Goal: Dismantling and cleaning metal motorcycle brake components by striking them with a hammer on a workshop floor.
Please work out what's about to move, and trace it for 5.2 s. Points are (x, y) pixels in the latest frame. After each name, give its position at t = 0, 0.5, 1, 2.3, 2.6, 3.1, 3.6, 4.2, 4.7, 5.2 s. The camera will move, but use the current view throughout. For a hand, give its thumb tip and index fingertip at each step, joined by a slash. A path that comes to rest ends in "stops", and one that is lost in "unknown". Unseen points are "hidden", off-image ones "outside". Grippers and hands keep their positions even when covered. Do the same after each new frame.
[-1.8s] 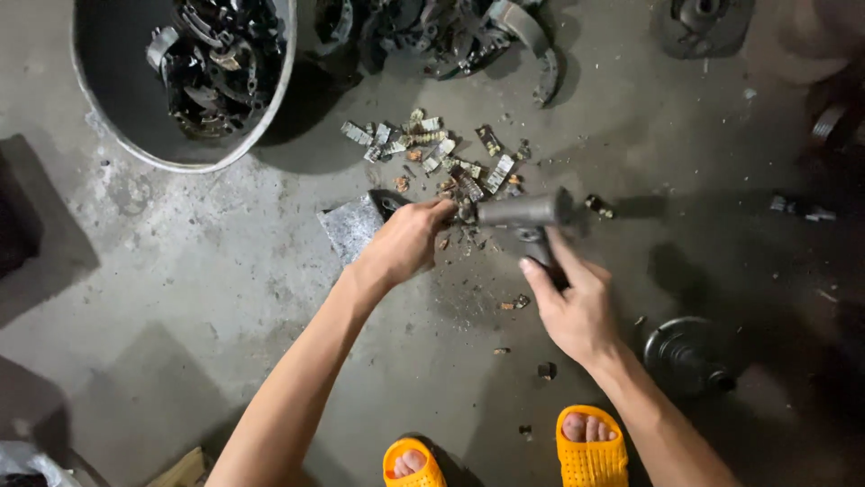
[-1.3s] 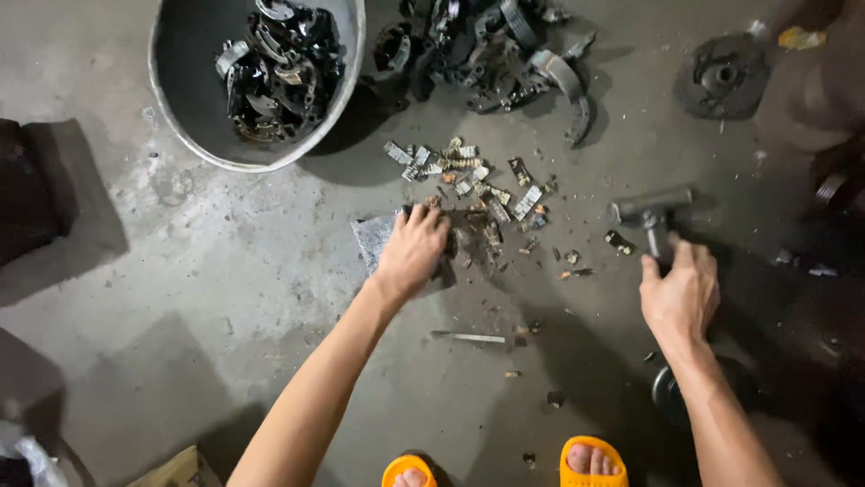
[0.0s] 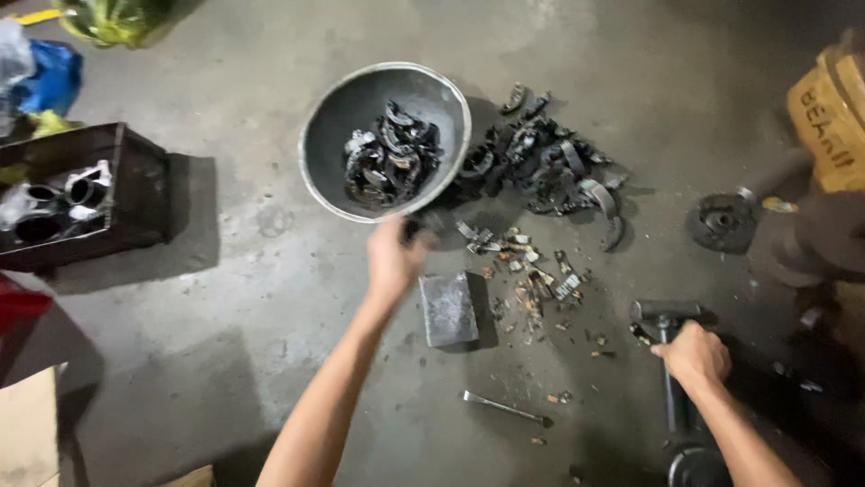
T-shaped metal hammer: (672, 352) (672, 339) (678, 341) (699, 332) (692, 339) (682, 331) (694, 332) (506, 285) (511, 252) (521, 264)
gray metal block: (449, 308) (449, 308) (449, 308) (472, 278) (492, 273) (476, 272) stops
curved brake shoe with worn lining: hidden hidden hidden hidden hidden (531, 187) (495, 267) (471, 283) stops
left hand: (426, 242)/(417, 209) (461, 242)/(457, 225) (468, 205)/(463, 187) (476, 323)/(451, 279) (501, 307)/(485, 267) (533, 204)/(536, 198) (481, 270)/(482, 274) (472, 291)/(464, 283) (472, 293)/(461, 291) (472, 297)/(456, 294)
right hand: (658, 349)/(679, 350) (658, 342)/(681, 344) (659, 344)/(688, 341) (679, 334)/(705, 333) (673, 337)/(695, 332) (674, 337)/(695, 324) (680, 335)/(715, 325) (510, 326)/(523, 326) (509, 295)/(521, 286) (498, 296)/(520, 294)

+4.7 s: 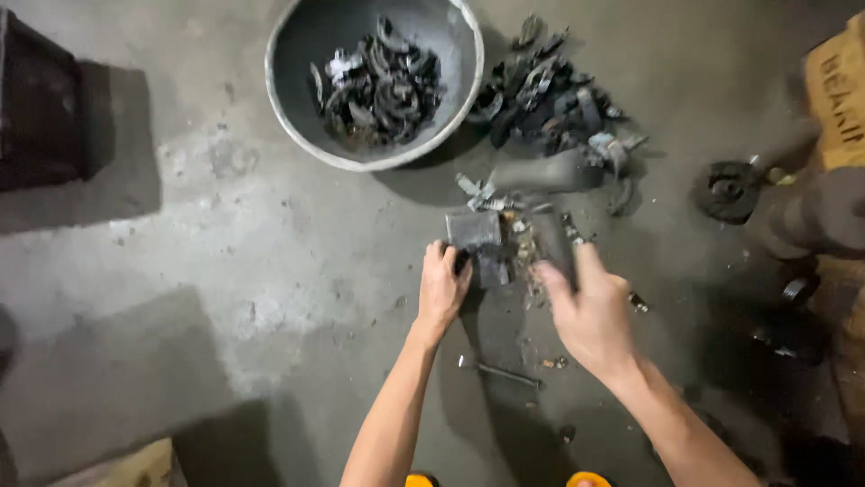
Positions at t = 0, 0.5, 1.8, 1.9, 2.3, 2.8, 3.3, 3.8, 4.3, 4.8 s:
T-shaped metal hammer: (549, 223) (578, 239) (547, 241) (581, 263) (543, 263) (544, 272) (520, 257) (524, 257) (631, 248) (645, 234)
gray metal block: (477, 248) (477, 248) (477, 248) (477, 248) (477, 248) (477, 248) (477, 248) (477, 248) (477, 248) (452, 245)
curved brake shoe with worn lining: (473, 254) (480, 253) (481, 258) (479, 258) (476, 260) (483, 256) (478, 254) (471, 264) (495, 256) (519, 253)
left hand: (471, 264)/(460, 261) (471, 268)/(455, 265) (464, 267)/(450, 272) (466, 268)/(451, 273) (464, 272)/(447, 275) (475, 280)/(464, 273) (472, 279)/(462, 276) (462, 291)/(452, 282) (489, 266)/(479, 255) (480, 290)/(443, 217)
right hand: (545, 271)/(556, 261) (550, 274)/(570, 272) (543, 285)/(553, 249) (563, 292)/(574, 281) (538, 300)/(549, 319) (538, 305)/(548, 311) (515, 290)/(526, 293) (519, 285)/(524, 303) (619, 279)/(638, 268) (552, 252)/(553, 246)

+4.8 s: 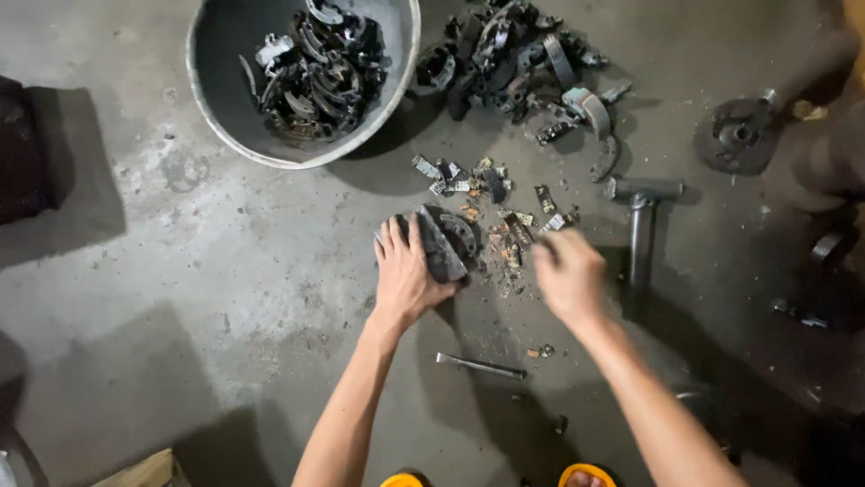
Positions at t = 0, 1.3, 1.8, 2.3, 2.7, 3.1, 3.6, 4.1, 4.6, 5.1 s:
T-shaped metal hammer: (642, 223) (627, 231) (661, 267) (636, 272) (600, 245) (602, 238) (598, 244) (589, 256) (576, 217) (556, 220)
steel chisel: (481, 365) (456, 294) (500, 224) (500, 233) (498, 237) (488, 235) (484, 241) (475, 222) (474, 230) (475, 237)
left hand: (456, 294)/(410, 216) (445, 285)/(468, 270) (511, 240)/(515, 229) (505, 251)/(508, 241) (502, 251)/(503, 245) (487, 245)/(500, 240) (473, 255)/(492, 249) (484, 236)/(482, 235) (469, 243)/(486, 229) (465, 254)/(480, 240)
right hand: (534, 249)/(535, 241) (606, 233)/(640, 226) (625, 271)/(626, 262) (610, 285)/(605, 289) (571, 262)/(577, 250) (574, 256)/(574, 249) (561, 251)/(564, 255) (572, 269)/(566, 260) (564, 234)/(562, 204) (553, 235)/(554, 223)

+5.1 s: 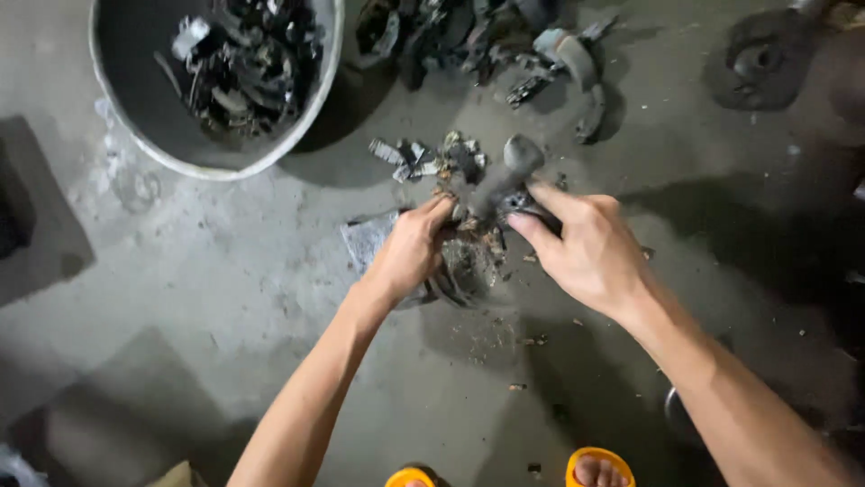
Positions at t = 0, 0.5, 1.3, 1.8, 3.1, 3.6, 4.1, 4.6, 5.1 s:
T-shaped metal hammer: (520, 203) (638, 198) (674, 309) (674, 309) (648, 215) (663, 265) (625, 304) (595, 296) (648, 222)
steel chisel: (450, 214) (402, 235) (427, 366) (405, 375) (460, 230) (482, 239) (490, 250) (467, 253) (362, 246)
curved brake shoe with worn lining: (453, 283) (453, 283) (487, 375) (482, 393) (452, 276) stops
left hand: (437, 236)/(453, 218) (403, 256)/(401, 239) (454, 386)/(448, 354) (456, 379)/(444, 361) (461, 241)/(464, 234) (476, 249)/(478, 251) (477, 255)/(498, 238) (457, 266)/(472, 252) (377, 260)/(376, 255)
right hand: (520, 219)/(523, 203) (628, 220)/(644, 181) (469, 375)/(477, 339) (473, 400)/(485, 355) (619, 243)/(660, 203) (632, 256)/(637, 271) (599, 297)/(599, 296) (561, 292)/(564, 289) (610, 228)/(625, 209)

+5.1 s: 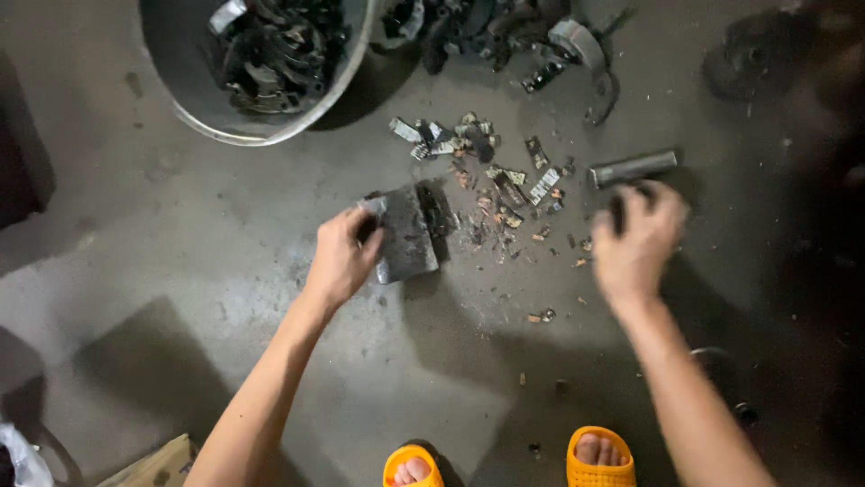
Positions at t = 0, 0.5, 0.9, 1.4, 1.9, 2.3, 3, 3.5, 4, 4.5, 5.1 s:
T-shaped metal hammer: (635, 203) (636, 228) (636, 228) (636, 228) (636, 228) (636, 228) (610, 214) (599, 264) (557, 251) (559, 234) (566, 259)
steel chisel: (369, 216) (422, 321) (393, 360) (393, 360) (393, 360) (409, 324) (436, 187) (472, 205) (470, 216) (458, 216) (447, 190)
curved brake shoe with worn lining: (434, 210) (445, 216) (472, 312) (456, 312) (461, 287) (438, 232) (435, 243) stops
left hand: (382, 234)/(382, 229) (421, 297)/(417, 288) (455, 307)/(455, 283) (445, 302)/(446, 286) (459, 301)/(452, 282) (436, 330)/(435, 323) (450, 202)/(450, 190) (465, 222)/(471, 220) (462, 219)/(476, 221) (450, 219)/(467, 221) (454, 201)/(459, 198)
right hand: (601, 213)/(614, 193) (456, 227)/(456, 205) (496, 290)/(490, 263) (482, 288)/(475, 266) (467, 274)/(475, 255) (442, 229)/(442, 223) (592, 229)/(620, 201) (580, 258)/(574, 265) (528, 251)/(530, 248) (532, 238)/(533, 228) (543, 265)/(547, 258)

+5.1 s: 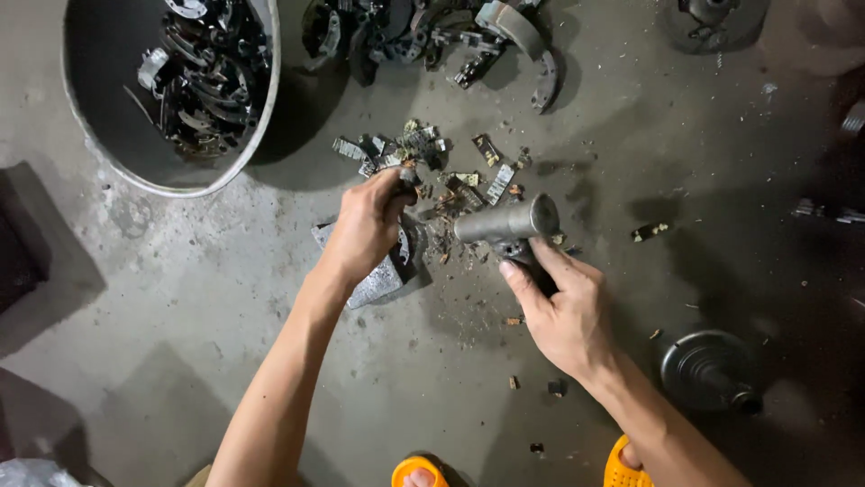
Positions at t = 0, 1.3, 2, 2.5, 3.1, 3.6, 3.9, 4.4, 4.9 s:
T-shaped metal hammer: (524, 257) (615, 195) (625, 206) (635, 207) (625, 218) (628, 181) (625, 203) (646, 206) (637, 197)
steel chisel: (404, 184) (471, 293) stops
curved brake shoe with worn lining: (403, 245) (403, 226) (424, 183) (383, 209) outside stops
curved dark brake shoe: hidden hidden hidden hidden hidden (428, 14) (397, 112) (140, 121) hidden
left hand: (408, 199)/(411, 195) (401, 252)/(399, 252) (399, 238)/(398, 217) (373, 241)/(380, 247) (411, 157)/(406, 141) (443, 14)/(429, 3) (374, 124)/(379, 109) (147, 142)/(160, 142) (390, 67)/(365, 56)
right hand: (507, 260)/(513, 251) (610, 213)/(624, 181) (614, 198)/(628, 203) (629, 200)/(638, 200) (612, 215)/(632, 202) (615, 188)/(638, 176) (613, 205)/(638, 190) (631, 204)/(658, 191) (624, 201)/(654, 196)

